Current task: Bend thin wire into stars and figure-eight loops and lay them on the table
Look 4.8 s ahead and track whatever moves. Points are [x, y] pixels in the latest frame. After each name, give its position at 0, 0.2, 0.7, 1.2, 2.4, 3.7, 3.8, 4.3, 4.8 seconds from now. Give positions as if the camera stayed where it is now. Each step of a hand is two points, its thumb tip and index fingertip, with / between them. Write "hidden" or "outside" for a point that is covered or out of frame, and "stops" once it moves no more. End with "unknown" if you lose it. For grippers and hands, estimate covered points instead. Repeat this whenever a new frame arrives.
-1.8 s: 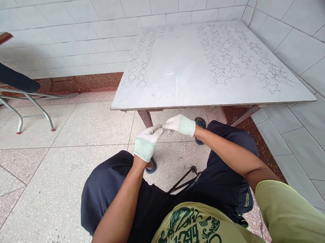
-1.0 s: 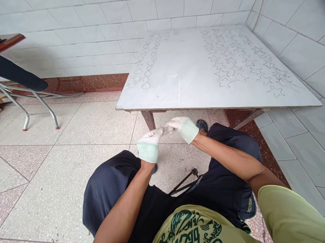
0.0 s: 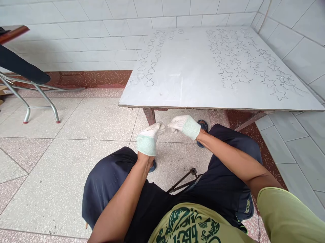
left hand: [160, 125]/[160, 124] [162, 124]/[162, 124] [166, 128]/[166, 125] [170, 133]/[171, 131] [166, 128]/[162, 119] [160, 126]/[159, 122] [155, 126]/[151, 116] [164, 131]/[167, 129] [166, 131]/[168, 132]
right hand: [164, 126]/[172, 129] [165, 125]/[172, 128] [166, 121]/[173, 126] [171, 122]/[174, 127] [172, 125]/[173, 127] [169, 128]/[173, 133] stops

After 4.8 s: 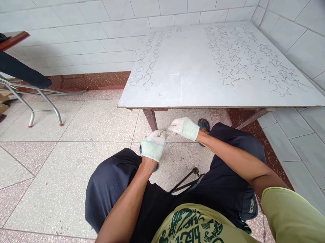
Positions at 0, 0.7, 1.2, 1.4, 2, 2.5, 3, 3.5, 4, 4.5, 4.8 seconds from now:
thin wire loop: [167, 132] [168, 133] [170, 134] [169, 132] [168, 142] [169, 142] [166, 138] stops
left hand: [166, 132]/[169, 133] [168, 131]/[167, 136] [169, 134]/[167, 140] [166, 133]/[165, 139] [167, 151]/[166, 156] [168, 145]/[168, 148] [167, 145]/[165, 143] [171, 143]/[170, 147] [170, 145]/[169, 149] [172, 138]/[172, 145] [169, 140]/[166, 146]
right hand: [169, 128]/[172, 132] [169, 129]/[173, 133] [172, 128]/[174, 132] [171, 128]/[174, 132] [169, 139]/[168, 140] [167, 140]/[169, 142] [165, 135]/[166, 140] [166, 135]/[167, 140] [166, 138]/[168, 142] [166, 136]/[167, 139] [165, 135]/[166, 139]

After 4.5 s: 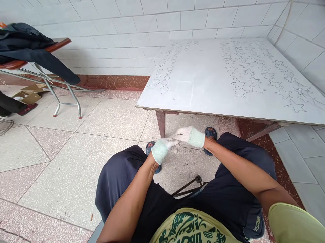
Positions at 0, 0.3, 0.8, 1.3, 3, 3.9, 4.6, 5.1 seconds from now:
thin wire loop: [177, 140] [176, 139] [175, 136] [176, 137] [175, 137] [175, 135] [173, 140] [177, 156]
right hand: [175, 137]/[175, 141] [174, 136]/[175, 140] [175, 132]/[175, 137] [174, 134]/[179, 140] [174, 134]/[177, 138] [173, 131]/[175, 134] [174, 141]/[175, 142] [178, 153]/[177, 148]

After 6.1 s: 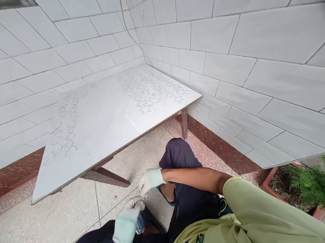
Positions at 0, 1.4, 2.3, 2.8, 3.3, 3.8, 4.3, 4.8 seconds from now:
left hand: [144, 201]/[142, 207] [145, 199]/[146, 204] [137, 196]/[140, 197] [140, 194]/[142, 194] unknown
right hand: [144, 202]/[140, 200] [142, 197]/[144, 193] [141, 194]/[143, 193] [139, 192]/[143, 190] [140, 193]/[144, 191] [141, 190]/[147, 188] [141, 192]/[146, 191] [143, 194]/[147, 193]

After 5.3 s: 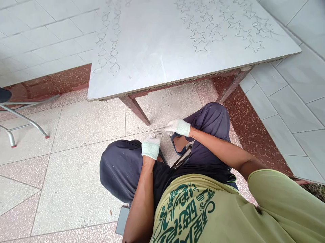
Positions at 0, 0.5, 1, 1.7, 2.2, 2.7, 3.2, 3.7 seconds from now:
left hand: [160, 134]/[162, 135] [162, 136]/[164, 137] [161, 133]/[164, 138] [161, 136]/[162, 137] [165, 136]/[165, 139] [165, 137]/[162, 140] [160, 137]/[161, 134] [153, 135]/[156, 133]
right hand: [161, 133]/[166, 133] [159, 132]/[165, 132] [160, 133]/[165, 134] [162, 137]/[167, 137] [164, 130]/[163, 132] [164, 133]/[165, 136] [165, 128]/[166, 132] [168, 122]/[168, 127]

